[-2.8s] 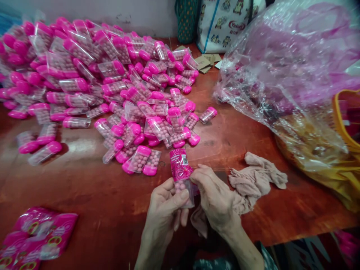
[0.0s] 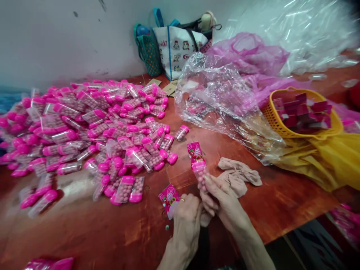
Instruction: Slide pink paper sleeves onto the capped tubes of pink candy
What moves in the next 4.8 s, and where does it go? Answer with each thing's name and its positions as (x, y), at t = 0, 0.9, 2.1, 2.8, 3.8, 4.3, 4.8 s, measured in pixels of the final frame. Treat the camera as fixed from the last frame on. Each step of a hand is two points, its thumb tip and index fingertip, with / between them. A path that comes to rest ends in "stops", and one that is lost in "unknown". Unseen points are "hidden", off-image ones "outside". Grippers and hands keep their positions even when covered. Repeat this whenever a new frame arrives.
clear candy tube with pink cap: (201, 177) (191, 186) (182, 195) (177, 194) (174, 198) stops
pink printed sleeve: (195, 154) (181, 163) (175, 168) (169, 170) (167, 173) (170, 177) (169, 171)
left hand: (200, 201)/(205, 210) (186, 178)/(188, 174) (175, 184)/(186, 179) (167, 190)/(167, 181) (163, 202)/(169, 190) (164, 199)/(171, 193) (160, 185)/(168, 180)
right hand: (206, 177)/(202, 187) (190, 188)/(183, 191) (186, 192)/(182, 209) (177, 196)/(173, 208) (170, 203)/(171, 215) (172, 207)/(171, 219) (176, 200)/(171, 216)

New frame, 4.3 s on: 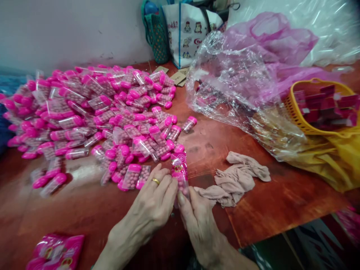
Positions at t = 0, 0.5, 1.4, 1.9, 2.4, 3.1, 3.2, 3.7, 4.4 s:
clear candy tube with pink cap: (182, 189) (181, 188) (168, 203) (172, 205) (174, 200) (174, 200) (173, 201) (168, 201) (171, 210)
pink printed sleeve: (179, 167) (178, 161) (160, 178) (165, 182) (160, 174) (167, 172) (166, 173) (163, 175) (165, 188)
left hand: (174, 188)/(180, 182) (169, 174)/(177, 170) (157, 189)/(179, 184) (179, 195)/(189, 203) (168, 182)/(179, 184) (166, 195)/(163, 186) (165, 196)/(163, 187) (158, 180)/(172, 174) (174, 197)/(182, 198)
right hand: (181, 196)/(179, 207) (185, 189)/(179, 204) (172, 203)/(166, 207) (174, 210)/(169, 197) (180, 192)/(175, 218) (180, 192)/(170, 208) (179, 192)/(169, 209) (172, 194)/(165, 216) (171, 211)/(161, 202)

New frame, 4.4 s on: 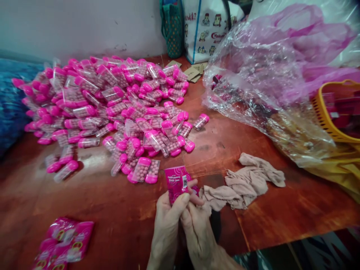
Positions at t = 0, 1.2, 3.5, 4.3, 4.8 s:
clear candy tube with pink cap: (183, 206) (171, 207) (180, 191) (179, 192) (181, 195)
pink printed sleeve: (177, 184) (165, 185) (172, 171) (174, 168) (177, 169)
left hand: (186, 193)/(195, 195) (167, 183)/(177, 180) (171, 192)/(169, 183) (165, 186)/(172, 179) (163, 188)/(171, 187)
right hand: (183, 206)/(172, 197) (175, 208)/(168, 218) (181, 192)/(177, 204) (175, 191)/(173, 203) (175, 194)/(173, 203)

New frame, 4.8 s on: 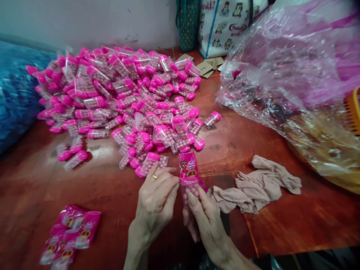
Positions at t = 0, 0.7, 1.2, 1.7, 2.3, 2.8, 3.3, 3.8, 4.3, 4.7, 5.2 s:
clear candy tube with pink cap: (191, 194) (191, 197) (189, 200) (188, 201) (189, 206) (178, 206) (190, 205) (186, 198) stops
pink printed sleeve: (188, 167) (184, 167) (184, 166) (184, 171) (186, 178) (184, 178) (196, 181) (192, 172) stops
left hand: (175, 186)/(183, 186) (184, 189)/(188, 190) (178, 189)/(185, 189) (182, 181)/(191, 181) (187, 195)/(196, 192) (176, 193)/(182, 192) (195, 203)/(197, 204) (190, 199)/(188, 183) stops
right hand: (186, 193)/(182, 201) (195, 195)/(190, 212) (193, 198)/(185, 214) (186, 201)/(181, 216) unknown

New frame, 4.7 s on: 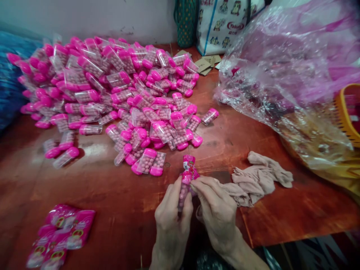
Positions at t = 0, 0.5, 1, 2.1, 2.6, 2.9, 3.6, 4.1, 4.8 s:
clear candy tube with pink cap: (183, 193) (185, 191) (187, 194) (185, 189) (186, 187) (180, 192) (217, 212) (218, 223) (232, 214)
pink printed sleeve: (188, 165) (191, 165) (195, 168) (190, 166) (194, 165) (195, 176) (233, 187) (226, 193) (222, 172)
left hand: (187, 194)/(185, 178) (188, 193)/(186, 177) (191, 201)/(186, 181) (188, 197)/(186, 178) (188, 192)/(187, 180) (187, 190)/(189, 188) (221, 220)/(215, 207) (222, 232)/(212, 206) (215, 220)/(234, 220)
right hand: (197, 188)/(189, 185) (201, 182)/(193, 183) (198, 187)/(190, 184) (195, 185)/(190, 181) (201, 182)/(197, 178) (200, 182)/(196, 173) (217, 204)/(198, 193) (211, 209)/(195, 209) (239, 195)/(224, 208)

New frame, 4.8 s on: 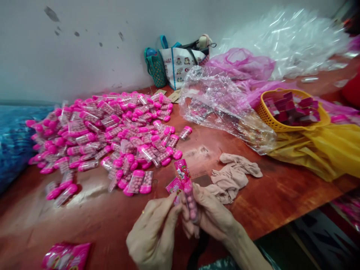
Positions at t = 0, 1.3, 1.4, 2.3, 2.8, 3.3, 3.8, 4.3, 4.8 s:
clear candy tube with pink cap: (191, 202) (177, 205) (175, 206) (163, 203) (167, 201) (158, 203) (166, 202) (159, 202) (168, 203)
pink printed sleeve: (182, 172) (166, 181) (165, 182) (150, 179) (155, 179) (148, 181) (152, 187) (144, 195) (150, 196)
left hand: (178, 208)/(179, 198) (175, 187)/(181, 186) (177, 191)/(182, 192) (154, 190)/(160, 188) (162, 193)/(169, 191) (152, 191)/(160, 184) (160, 197)/(163, 187) (143, 189)/(137, 182) (144, 189)/(141, 191)
right hand: (194, 186)/(188, 200) (170, 212)/(169, 213) (170, 215)/(167, 214) (162, 209)/(163, 214) (166, 208)/(164, 211) (154, 217)/(153, 203) (164, 211)/(162, 203) (163, 206)/(156, 193) (163, 204)/(159, 194)

